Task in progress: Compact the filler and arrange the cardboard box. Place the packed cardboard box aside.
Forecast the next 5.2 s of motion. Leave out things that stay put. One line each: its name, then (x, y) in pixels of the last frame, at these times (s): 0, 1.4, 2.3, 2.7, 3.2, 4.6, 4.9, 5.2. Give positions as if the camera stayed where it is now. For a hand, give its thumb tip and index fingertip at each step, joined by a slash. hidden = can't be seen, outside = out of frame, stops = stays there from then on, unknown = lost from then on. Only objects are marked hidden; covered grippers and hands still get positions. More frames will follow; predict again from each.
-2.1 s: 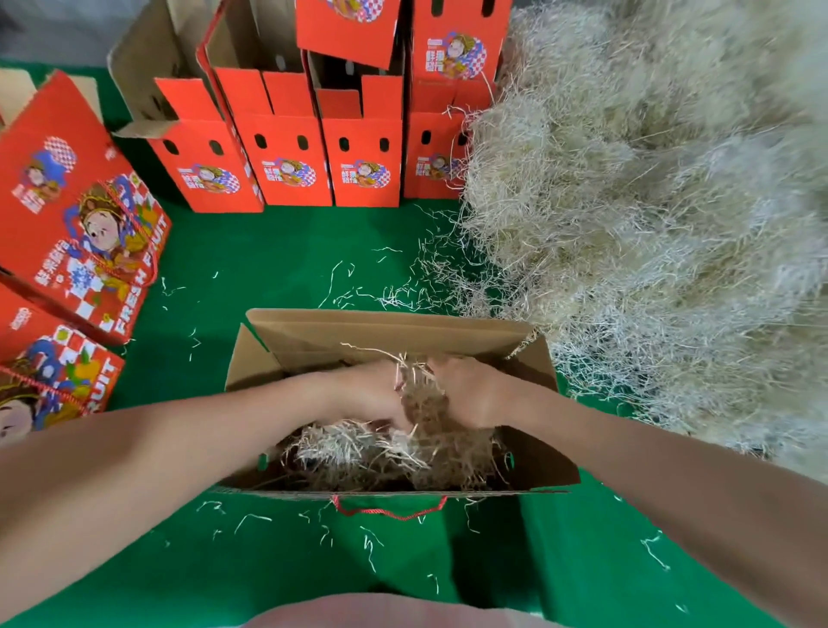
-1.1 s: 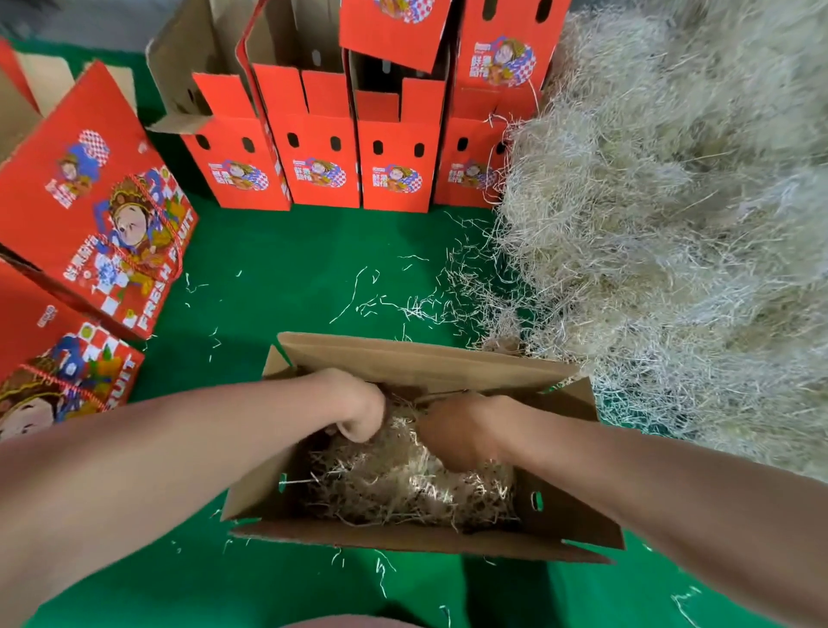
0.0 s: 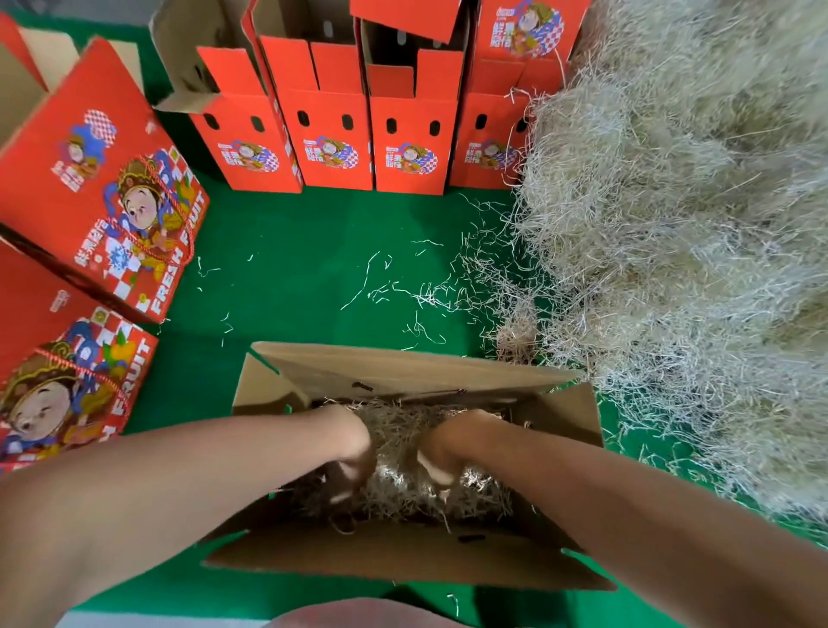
red cardboard fruit box: (411, 466) (411, 466) (411, 466) (411, 466) (411, 466) (362, 347) (369, 344) (367, 303)
bunch of shredded paper filler: (401, 466) (403, 480) (401, 459) (397, 460) (401, 477) (354, 450) stops
right hand: (441, 483)/(426, 468) (428, 445)/(414, 445) (462, 499)/(445, 485) (447, 490)/(416, 479) (483, 479)/(471, 465) (440, 313)/(397, 270) (416, 391)/(416, 336) (415, 351)/(431, 336)

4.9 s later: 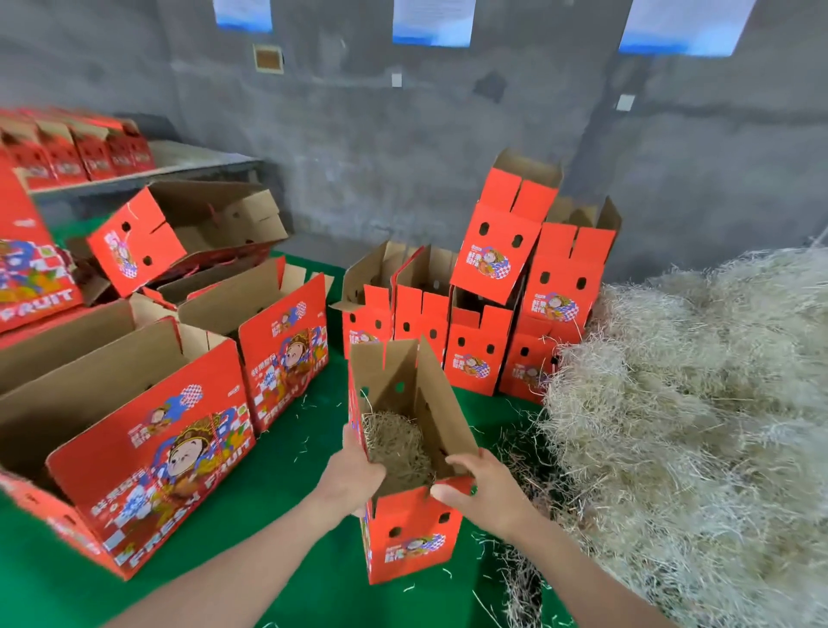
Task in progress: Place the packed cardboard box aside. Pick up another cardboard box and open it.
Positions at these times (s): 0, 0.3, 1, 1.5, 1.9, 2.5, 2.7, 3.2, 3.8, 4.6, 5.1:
red cardboard fruit box: (408, 460) (414, 427) (396, 177) (434, 220) stops
red cardboard fruit box: (188, 236) (188, 236) (188, 236) (188, 236) (188, 236) (188, 236) (188, 236) (189, 243) (232, 135) (455, 539) (417, 523)
left hand: (370, 475)/(356, 430) (363, 436)/(374, 444) (336, 210)/(342, 191) (403, 216)/(407, 211) (373, 239)/(378, 238) (163, 385)/(160, 373) (168, 340)/(167, 322) (167, 213)/(165, 209) (155, 177)/(152, 143) (450, 421)/(462, 369) (434, 432)/(436, 442)
right hand: (430, 495)/(440, 464) (436, 462)/(448, 457) (411, 243)/(407, 248) (445, 221)/(447, 225) (441, 228)/(460, 205) (196, 335)/(200, 327) (204, 344)/(209, 335) (186, 394)/(203, 365) (243, 188)/(273, 189) (530, 457)/(521, 452) (541, 477)/(540, 459)

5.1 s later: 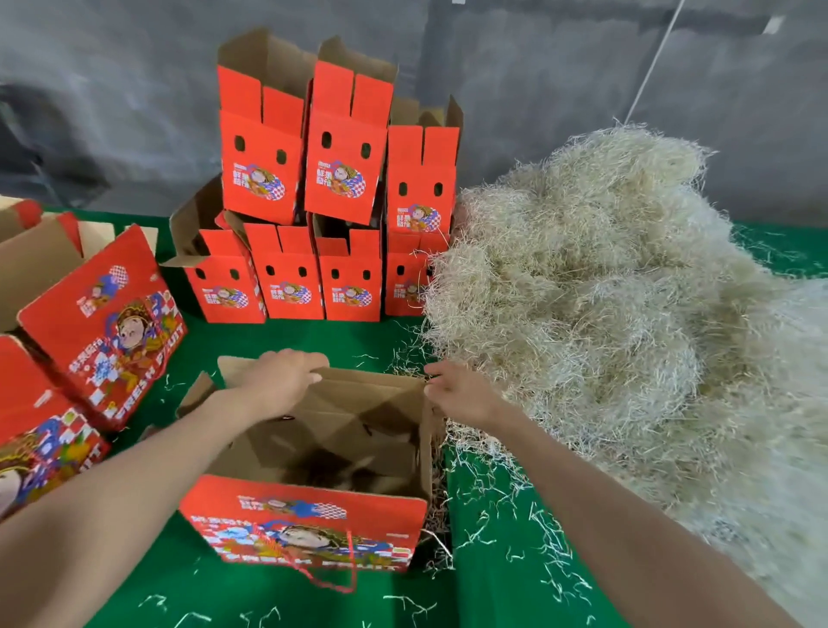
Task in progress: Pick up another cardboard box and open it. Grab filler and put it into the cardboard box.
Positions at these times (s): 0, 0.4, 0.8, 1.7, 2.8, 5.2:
red cardboard fruit box: (317, 466) (300, 432) (304, 434) (324, 455) (576, 350) (576, 350)
bunch of shredded paper filler: hidden hidden hidden hidden (624, 337) (582, 302)
left hand: (315, 373)/(318, 383) (274, 345)/(279, 347) (282, 345)/(284, 351) (355, 375)/(351, 375) (612, 340)/(576, 285) (580, 255)/(582, 263)
right hand: (426, 384)/(424, 368) (426, 449)/(404, 428) (439, 417)/(436, 414) (432, 407)/(426, 409) (656, 368)/(679, 336) (621, 300)/(620, 261)

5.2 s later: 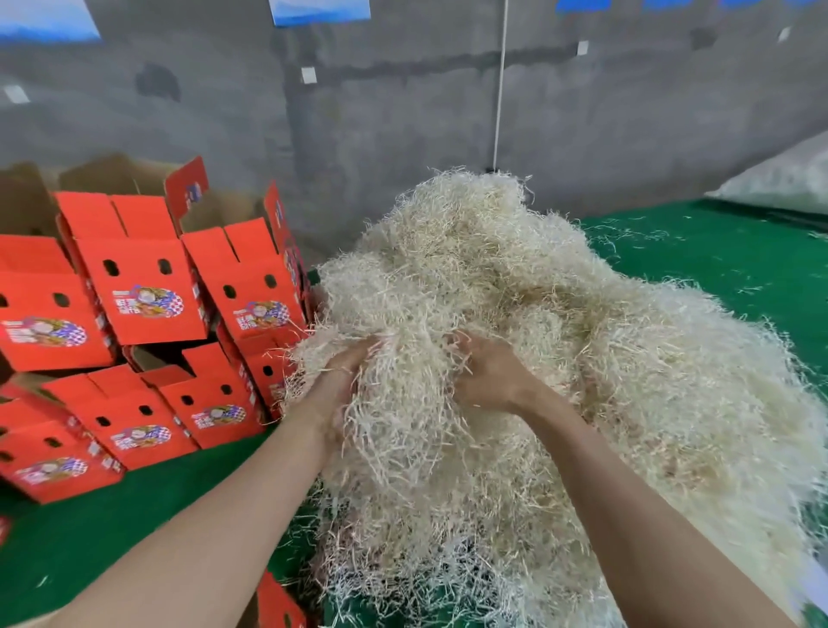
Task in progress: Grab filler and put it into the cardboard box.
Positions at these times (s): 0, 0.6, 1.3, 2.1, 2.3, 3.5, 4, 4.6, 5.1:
bunch of shredded paper filler: (404, 388) (412, 364) (313, 351) (354, 365) (327, 342) (359, 380) (342, 346) (306, 301) (200, 275)
left hand: (377, 342)/(389, 345) (358, 338)/(371, 346) (259, 296)/(295, 299) (347, 331)/(352, 324) (309, 293)/(315, 297) (343, 389)/(342, 362) (348, 302)/(362, 311) (304, 275)/(310, 271) (137, 237)/(182, 242)
right hand: (446, 373)/(438, 326) (481, 338)/(491, 310) (490, 421)/(487, 394) (447, 318)/(440, 311) (374, 381)/(394, 291) (380, 337)/(364, 328) (394, 393)/(381, 372) (427, 410)/(422, 415) (331, 382)/(337, 327)

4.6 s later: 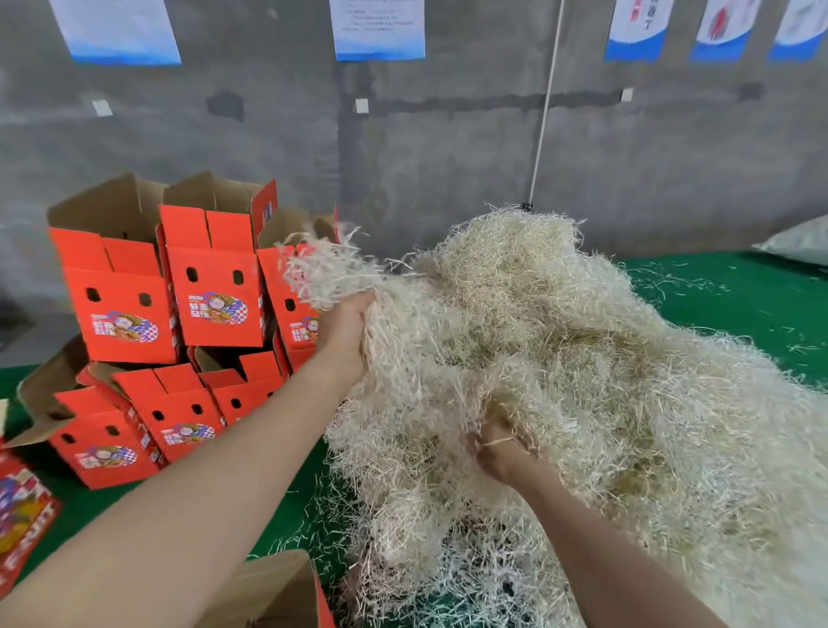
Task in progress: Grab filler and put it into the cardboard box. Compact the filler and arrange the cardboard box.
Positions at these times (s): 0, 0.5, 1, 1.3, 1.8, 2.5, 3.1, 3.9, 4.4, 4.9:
bunch of shredded paper filler: (382, 324) (305, 294) (268, 360) (290, 343) (111, 527) outside outside outside outside outside
left hand: (382, 299)/(389, 297) (257, 257)/(296, 264) (285, 347)/(290, 351) (306, 351)/(315, 348) (123, 505)/(136, 508) outside/(119, 602) outside/(80, 593) outside outside outside
right hand: (476, 439)/(469, 443) (399, 403)/(405, 350) (319, 209)/(282, 212) (328, 281)/(316, 243) (72, 574)/(219, 439) outside/(177, 605) (254, 603)/(253, 569) outside/(246, 583) outside outside/(214, 600)

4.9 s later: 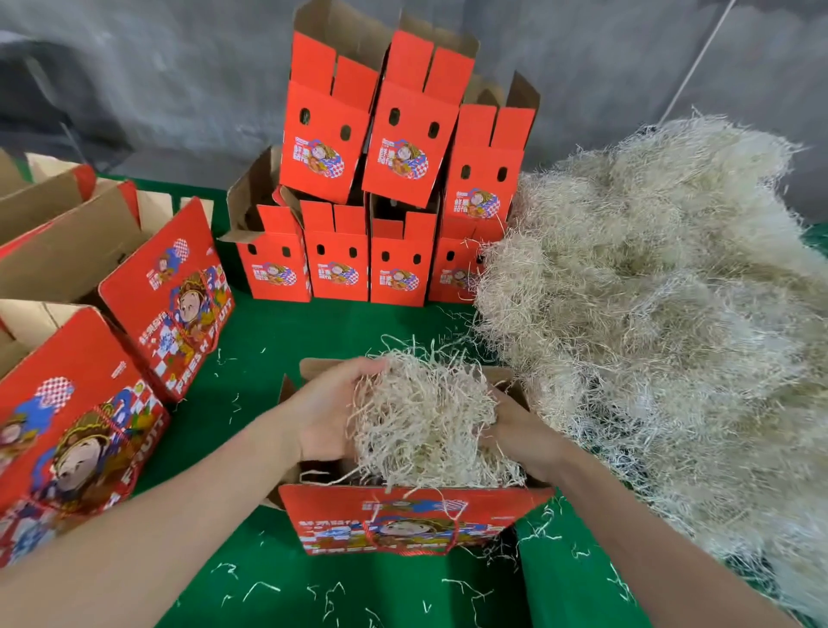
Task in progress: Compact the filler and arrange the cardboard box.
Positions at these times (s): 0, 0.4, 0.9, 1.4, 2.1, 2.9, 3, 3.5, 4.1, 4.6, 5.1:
bunch of shredded paper filler: (422, 421) (415, 435) (411, 426) (402, 428) (418, 419) (395, 423) (391, 426) (410, 446) (408, 474) (398, 488) (391, 484)
left hand: (400, 375)/(407, 397) (375, 421)/(380, 401) (383, 448)/(389, 415) (334, 419)/(340, 367) (378, 422)/(372, 411) (349, 412)/(346, 406) (356, 385)/(358, 395) (347, 447)/(360, 400) (371, 455)/(375, 457) (366, 469)/(357, 467) (340, 516)/(343, 509)
right hand: (475, 444)/(451, 383) (477, 460)/(469, 445) (431, 431)/(448, 396) (465, 441)/(473, 393) (439, 442)/(455, 403) (482, 431)/(465, 408) (461, 443)/(447, 408) (490, 464)/(451, 403) (459, 458)/(461, 469) (453, 464)/(454, 463) (438, 487)/(432, 483)

